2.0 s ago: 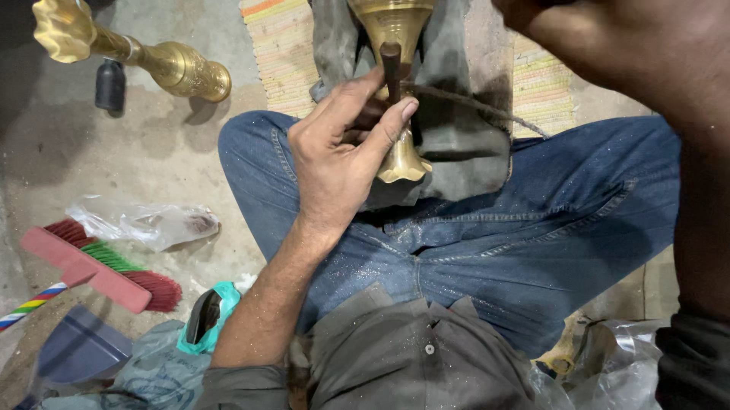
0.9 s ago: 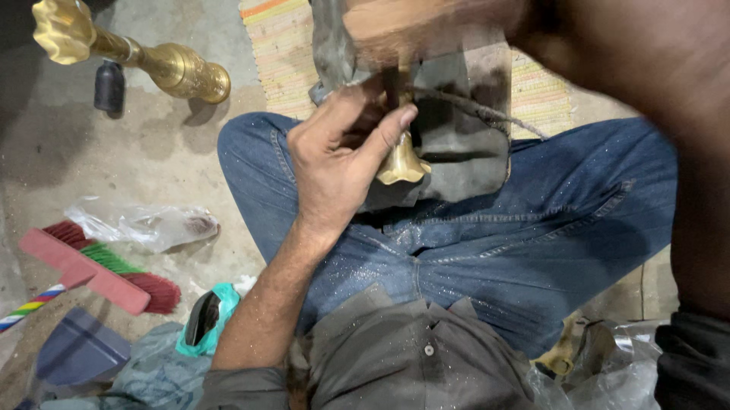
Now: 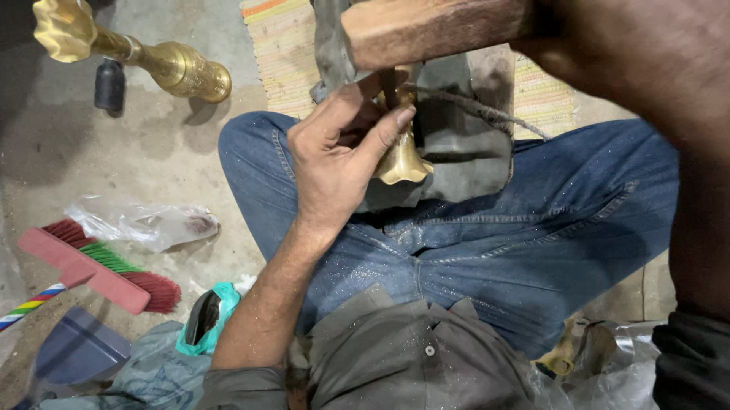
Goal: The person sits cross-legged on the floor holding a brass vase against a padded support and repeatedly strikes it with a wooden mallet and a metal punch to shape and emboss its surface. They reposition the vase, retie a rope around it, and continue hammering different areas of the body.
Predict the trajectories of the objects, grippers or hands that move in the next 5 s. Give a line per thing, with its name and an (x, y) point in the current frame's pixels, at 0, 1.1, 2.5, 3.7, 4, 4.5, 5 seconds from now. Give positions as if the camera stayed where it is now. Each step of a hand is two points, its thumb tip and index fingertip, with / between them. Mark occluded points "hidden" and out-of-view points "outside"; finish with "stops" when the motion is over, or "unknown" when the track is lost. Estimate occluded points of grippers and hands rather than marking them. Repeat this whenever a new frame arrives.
dark metal punch: (389, 87) (387, 94) (423, 80) (428, 76) (427, 81) stops
wooden mallet: (451, 25) (434, 30) (513, 53) (577, 5) (512, 39) (564, 5) (506, 34)
engraved brass vase: (399, 68) (399, 68) (393, 39) stops
left hand: (404, 116)/(389, 98) (398, 130)/(387, 102) (427, 122)/(415, 77) (430, 122)/(419, 73) (429, 124)/(417, 81) stops
right hand: (512, 32)/(526, 16) (485, 55)/(505, 11) (521, 93)/(538, 43) (552, 63)/(579, 16) (550, 67)/(569, 15) (554, 58)/(567, 12) (554, 55)/(571, 6)

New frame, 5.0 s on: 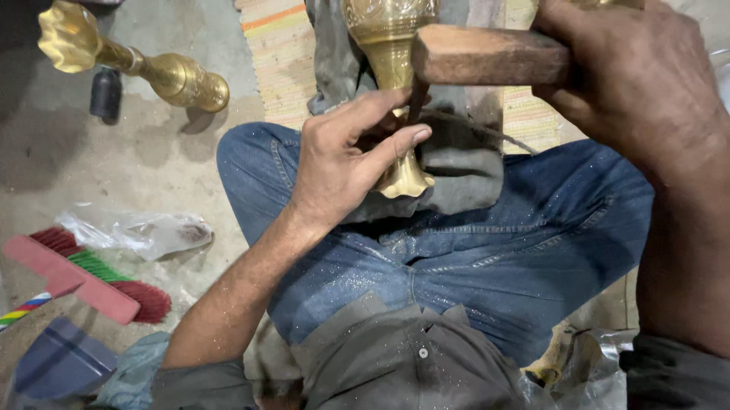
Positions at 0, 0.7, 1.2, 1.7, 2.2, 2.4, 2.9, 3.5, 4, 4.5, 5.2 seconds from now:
dark metal punch: (417, 99) (414, 98) (413, 100) (411, 102) (409, 99) (409, 103) (405, 96) (406, 92) (404, 93) (406, 108) (384, 149)
wooden mallet: (496, 57) (498, 47) (556, 26) (480, 50) (482, 37) (480, 49) (561, 21) (513, 18) (576, 17) (480, 51) (464, 85)
left hand: (422, 139)/(411, 96) (420, 138)/(407, 98) (418, 138)/(405, 100) (416, 137)/(405, 96) (415, 138)/(407, 95) (417, 137)/(403, 97) (414, 135)/(399, 94) (416, 135)/(407, 92) (414, 133)/(400, 93) (412, 140)/(404, 104) (406, 163)/(394, 136)
right hand: (540, 78)/(556, 35) (535, 71)/(557, 40) (524, 66)/(540, 36) (526, 66)/(539, 47) (525, 63)/(536, 29) (516, 57)/(537, 29) (520, 59)/(531, 41) (539, 41)/(562, 40) (535, 52)/(546, 38) (521, 54)/(526, 19) (505, 78)/(518, 33)

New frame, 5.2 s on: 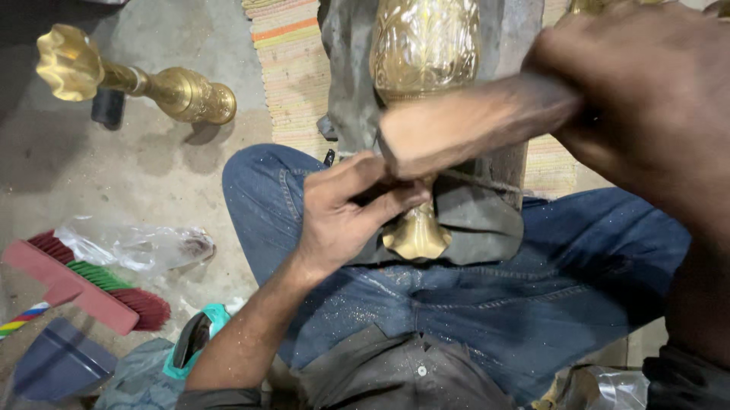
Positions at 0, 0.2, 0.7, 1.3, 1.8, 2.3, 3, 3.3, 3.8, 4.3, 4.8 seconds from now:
dark metal punch: (396, 182) (394, 188) (359, 163) (452, 132) (450, 128) (440, 138) (449, 132) (451, 132) (449, 135) (454, 137) (449, 132)
wooden mallet: (485, 121) (473, 123) (522, 103) (548, 109) (533, 83) (525, 83) (520, 71) (535, 77) (515, 82) (510, 91) (544, 97)
engraved brass vase: (424, 97) (424, 97) (424, 97) (416, 101) (410, 98) (410, 104) (414, 111) stops
left hand: (418, 198)/(407, 170) (415, 208)/(405, 177) (387, 182)/(374, 150) (448, 166)/(438, 123) (447, 157)/(439, 120) (442, 167)/(432, 123) (448, 160)/(438, 125) stops
right hand: (529, 118)/(547, 74) (519, 122)/(538, 73) (523, 139)/(552, 112) (518, 152)/(552, 130) (531, 121)/(555, 86) (513, 119)/(541, 92) (541, 95)/(568, 73) (535, 97)/(562, 96) (521, 107)/(542, 86) (518, 114)/(539, 97) (527, 111)/(539, 113)

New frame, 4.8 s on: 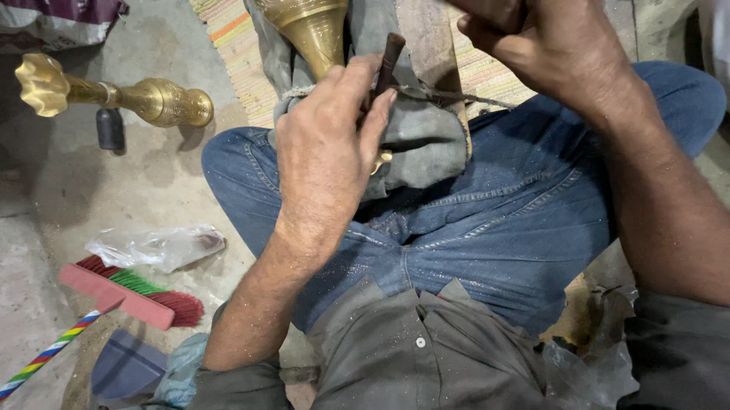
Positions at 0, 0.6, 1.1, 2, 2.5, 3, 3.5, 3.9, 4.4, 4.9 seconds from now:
wooden mallet: (493, 10) (494, 10) (445, 20) outside (441, 14) (445, 12) outside outside (446, 14) (456, 4)
right hand: (480, 30)/(492, 28) (475, 24)/(491, 19) (467, 43)/(478, 18) (476, 14)/(495, 20) (464, 40)/(481, 18) (479, 40)/(489, 10) (480, 29)/outside (477, 29)/outside (482, 36)/(502, 2) (493, 31)/outside

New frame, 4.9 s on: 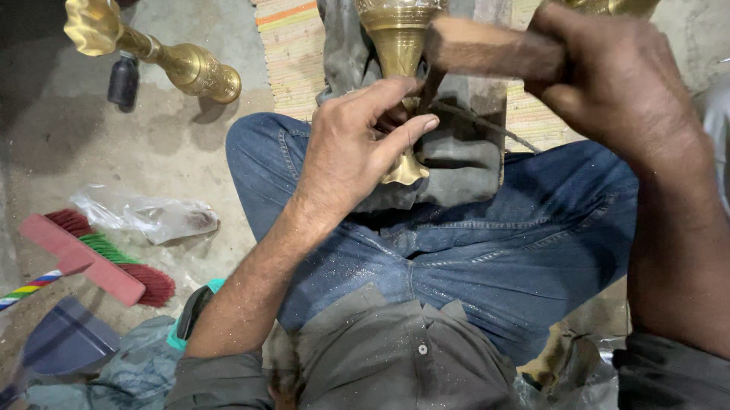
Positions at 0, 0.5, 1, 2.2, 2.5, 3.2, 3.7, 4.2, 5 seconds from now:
dark metal punch: (430, 89) (430, 87) (427, 92) (419, 92) (415, 98) (415, 97) (412, 101) (410, 112) (447, 65)
wooden mallet: (500, 51) (550, 27) (491, 55) (555, 19) (490, 51) (499, 47) (550, 20) (505, 41) (540, 35)
engraved brass vase: (400, 52) (400, 52) (400, 52) (400, 52) (400, 52) (400, 52) (400, 52) (400, 52) (402, 36)
left hand: (432, 123)/(419, 85) (430, 123)/(420, 86) (427, 127)/(418, 90) (420, 130)/(414, 91) (417, 129)/(420, 93) (414, 130)/(419, 98) (415, 136)/(423, 103) (410, 146)/(418, 115) (445, 100)/(442, 48)
right hand: (526, 83)/(539, 42) (525, 70)/(546, 28) (512, 79)/(531, 49) (536, 73)/(554, 43) (526, 57)/(539, 39) (536, 71)/(556, 43) (531, 69)/(543, 36) (528, 61)/(546, 33) (532, 74)/(561, 44)

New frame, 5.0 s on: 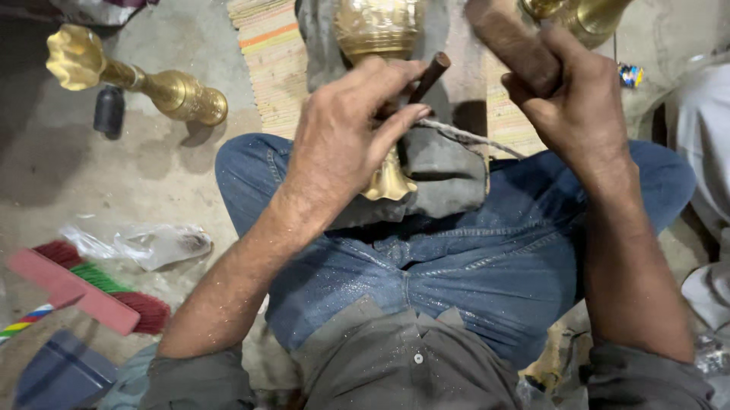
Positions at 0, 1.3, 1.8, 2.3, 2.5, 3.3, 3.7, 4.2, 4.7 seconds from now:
dark metal punch: (428, 80) (414, 72) (417, 70) (409, 76) stops
wooden mallet: (516, 46) (487, 40) (529, 35) (481, 46) (499, 36) (499, 33) (533, 41) (483, 46) (513, 33)
left hand: (428, 113)/(422, 65) (414, 105)/(405, 71) (417, 104)/(408, 66) (413, 105)/(402, 73) (413, 108)/(401, 67) (413, 112)/(404, 70) (413, 112)/(402, 73) stops
right hand: (511, 82)/(536, 53) (517, 69)/(542, 44) (524, 63)/(544, 45) (517, 73)/(532, 43) (525, 69)/(537, 55) (521, 67)/(542, 44) (533, 65)/(552, 41) (533, 67)/(539, 45) (540, 60)/(555, 46)

